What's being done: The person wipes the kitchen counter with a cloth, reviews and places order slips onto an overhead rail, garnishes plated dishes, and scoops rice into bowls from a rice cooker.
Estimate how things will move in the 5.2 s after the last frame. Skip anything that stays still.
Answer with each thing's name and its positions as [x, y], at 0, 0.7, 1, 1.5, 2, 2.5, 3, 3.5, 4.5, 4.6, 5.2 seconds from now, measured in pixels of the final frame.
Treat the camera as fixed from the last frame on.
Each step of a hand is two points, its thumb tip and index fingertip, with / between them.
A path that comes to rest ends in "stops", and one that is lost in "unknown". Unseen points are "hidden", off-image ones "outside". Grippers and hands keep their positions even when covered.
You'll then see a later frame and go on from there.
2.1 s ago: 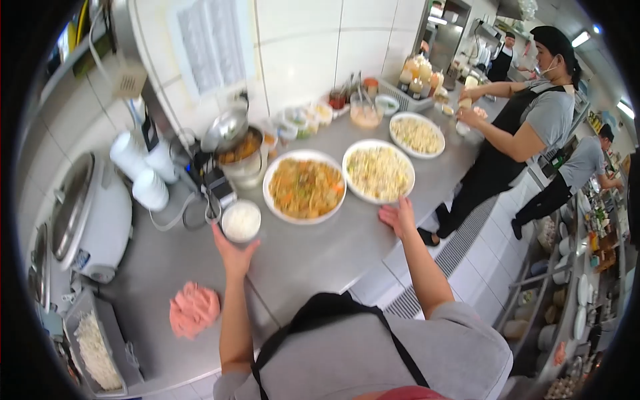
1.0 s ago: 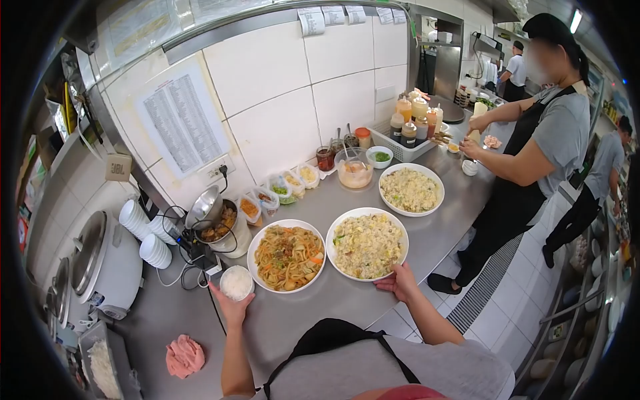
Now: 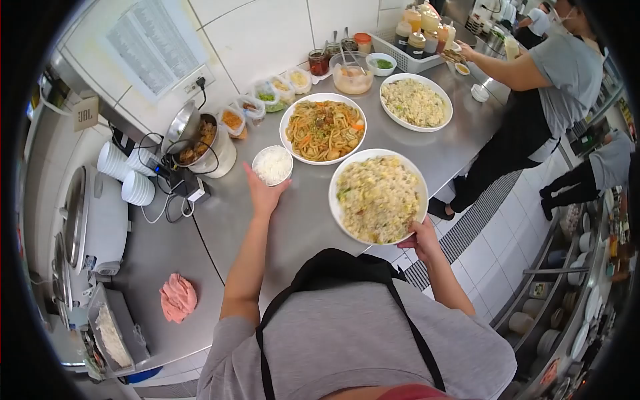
small bowl of white rice: [272, 166] [277, 159] [279, 161] [279, 161] [287, 159] [246, 181] stops
white plate of fried rice: [378, 197] [328, 209] [290, 228] [235, 222] [235, 222] [235, 222] [235, 222] [233, 222] [284, 253] [299, 250] [334, 219]
white plate of stir-fried noodles: [323, 129] [323, 129] [323, 129] [323, 129] [338, 131] [293, 139] stops
white plate of fried rice: [416, 102] [416, 102] [416, 102] [416, 102] [416, 102] [416, 102] [430, 99] stops
left hand: [289, 178]/[245, 160] [286, 175]/[245, 144] [254, 179]/[243, 157] [266, 170]/[234, 136] [297, 173]/[273, 124] [248, 178]/[247, 166] [190, 270]/[179, 264] [205, 259]/[220, 245] [255, 290]/[257, 275] [268, 284]/[273, 274] [239, 204]/[239, 206]
right hand: [411, 224]/[412, 207] [367, 229]/[362, 207] [333, 240]/[323, 226] [331, 169]/[336, 164] [360, 150]/[363, 146] [423, 123]/[425, 125] [438, 115]/[430, 114] [387, 118]/[381, 122] [325, 210]/[326, 212] [329, 221]/[329, 216] [375, 195]/[371, 193]

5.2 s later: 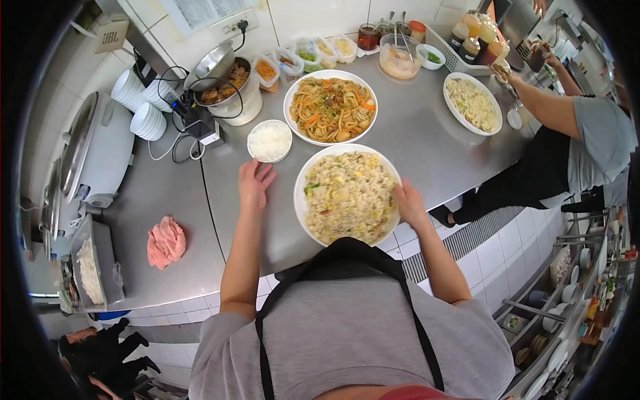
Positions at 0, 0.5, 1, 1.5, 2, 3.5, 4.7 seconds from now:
white plate of fried rice: [348, 196] [312, 190] stops
pink cloth: [166, 242] [166, 242] [166, 242] [157, 312] [179, 340] [150, 266] [165, 250]
square white dish of fried food: hidden hidden hidden outside outside outside [184, 219]
left hand: [254, 158]/[254, 159] [231, 164]/[240, 161] [201, 342]/[190, 333] [178, 358]/[177, 354] [156, 342]/[157, 334] [137, 262]/[139, 251] [174, 242]/[180, 243]
right hand: [397, 183]/[393, 180] [355, 161]/[355, 158] [175, 215]/[174, 211] [143, 322]/[145, 319] [139, 302]/[139, 301] [189, 206]/[194, 193] [199, 224]/[201, 209]

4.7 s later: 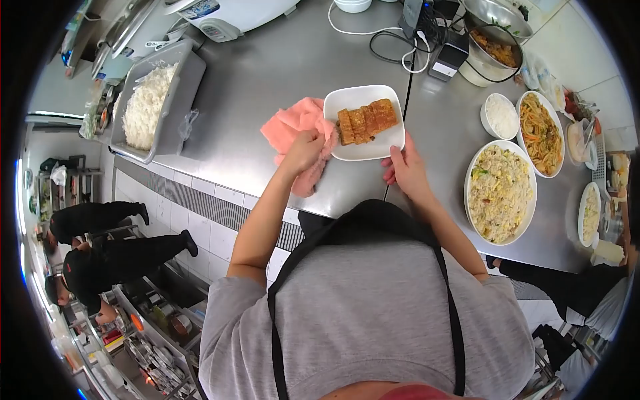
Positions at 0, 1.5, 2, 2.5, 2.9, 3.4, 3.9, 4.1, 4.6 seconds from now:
pink cloth: [298, 135] [312, 142] [318, 109] [360, 165] [391, 196] [305, 170] [329, 157] stops
square white dish of fried food: [364, 122] [362, 100] [363, 105] [351, 126] [380, 122] [403, 215] [558, 250] [556, 235] [555, 207]
left hand: [323, 135]/[325, 139] [317, 124]/[321, 125] [311, 92]/[332, 85] [352, 132]/[373, 143] [380, 164]/[404, 170] [311, 158]/[337, 133] [374, 246]/[367, 232] [409, 270]/[411, 262] [493, 316]/[499, 312]
right hand: [394, 145]/[398, 129] [406, 112]/[414, 102] [392, 119]/[388, 115] [389, 152]/[381, 153] [412, 154]/[406, 146] [433, 242]/[423, 243] [551, 276]/[547, 272] [554, 255]/[549, 252] [537, 293]/[532, 293]

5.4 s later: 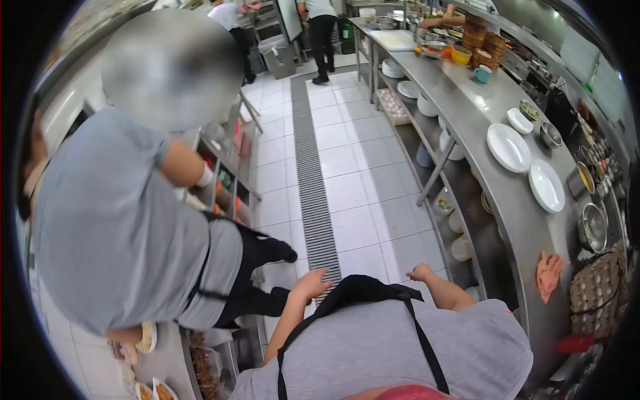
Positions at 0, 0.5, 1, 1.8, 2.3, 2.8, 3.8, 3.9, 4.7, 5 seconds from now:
printed order slip: hidden hidden hidden hidden hidden hidden [198, 79] [202, 80] [203, 75] [231, 67]
printed order slip: hidden hidden hidden hidden hidden hidden [188, 85] [185, 88] [193, 77] [223, 67]
left hand: [330, 280]/[327, 267] [348, 187]/[347, 180] [248, 48]/[248, 48] [160, 61]/[157, 65] [115, 66]/[112, 73] unknown
right hand: [408, 273]/[412, 274] [358, 164]/[362, 170] [395, 192]/[397, 195] [257, 68]/[256, 70] [241, 77]/[241, 79] unknown

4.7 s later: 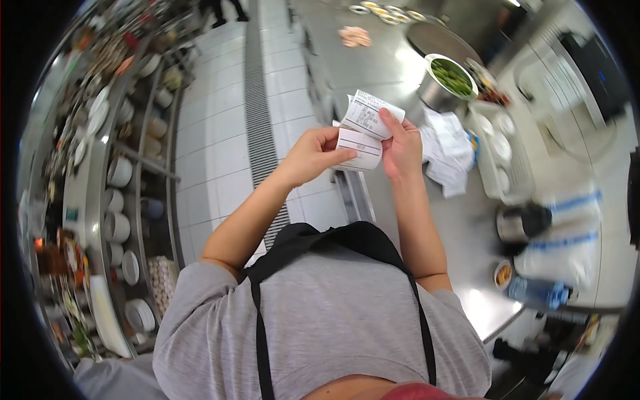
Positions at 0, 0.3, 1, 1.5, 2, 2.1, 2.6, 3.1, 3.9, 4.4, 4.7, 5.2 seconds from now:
printed order slip: [358, 150] [218, 123] [75, 205] hidden hidden hidden hidden hidden hidden hidden hidden hidden
printed order slip: [374, 114] [214, 87] [133, 128] [73, 175] [69, 169] [70, 170] [71, 171] [71, 168] [68, 177] [67, 180] [68, 163] [71, 134]
left hand: [350, 147]/[355, 140] [211, 130]/[211, 118] [76, 213]/[69, 211] unknown
right hand: [386, 108]/[378, 107] [221, 77]/[220, 79] [130, 119]/[132, 123] [71, 172]/[71, 174] [67, 167]/[68, 168] [68, 168]/[69, 168] [69, 167]/[70, 169] [68, 165]/[69, 166] [66, 174]/[66, 176] [64, 178]/[66, 179] unknown

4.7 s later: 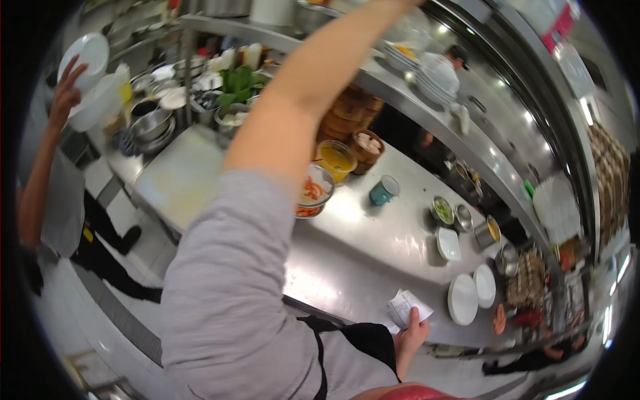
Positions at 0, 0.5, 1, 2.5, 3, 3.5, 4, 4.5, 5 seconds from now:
printed order slip: [431, 319] [467, 344] outside hidden hidden hidden hidden hidden hidden
printed order slip: hidden hidden outside hidden hidden hidden outside [547, 372] [554, 350]

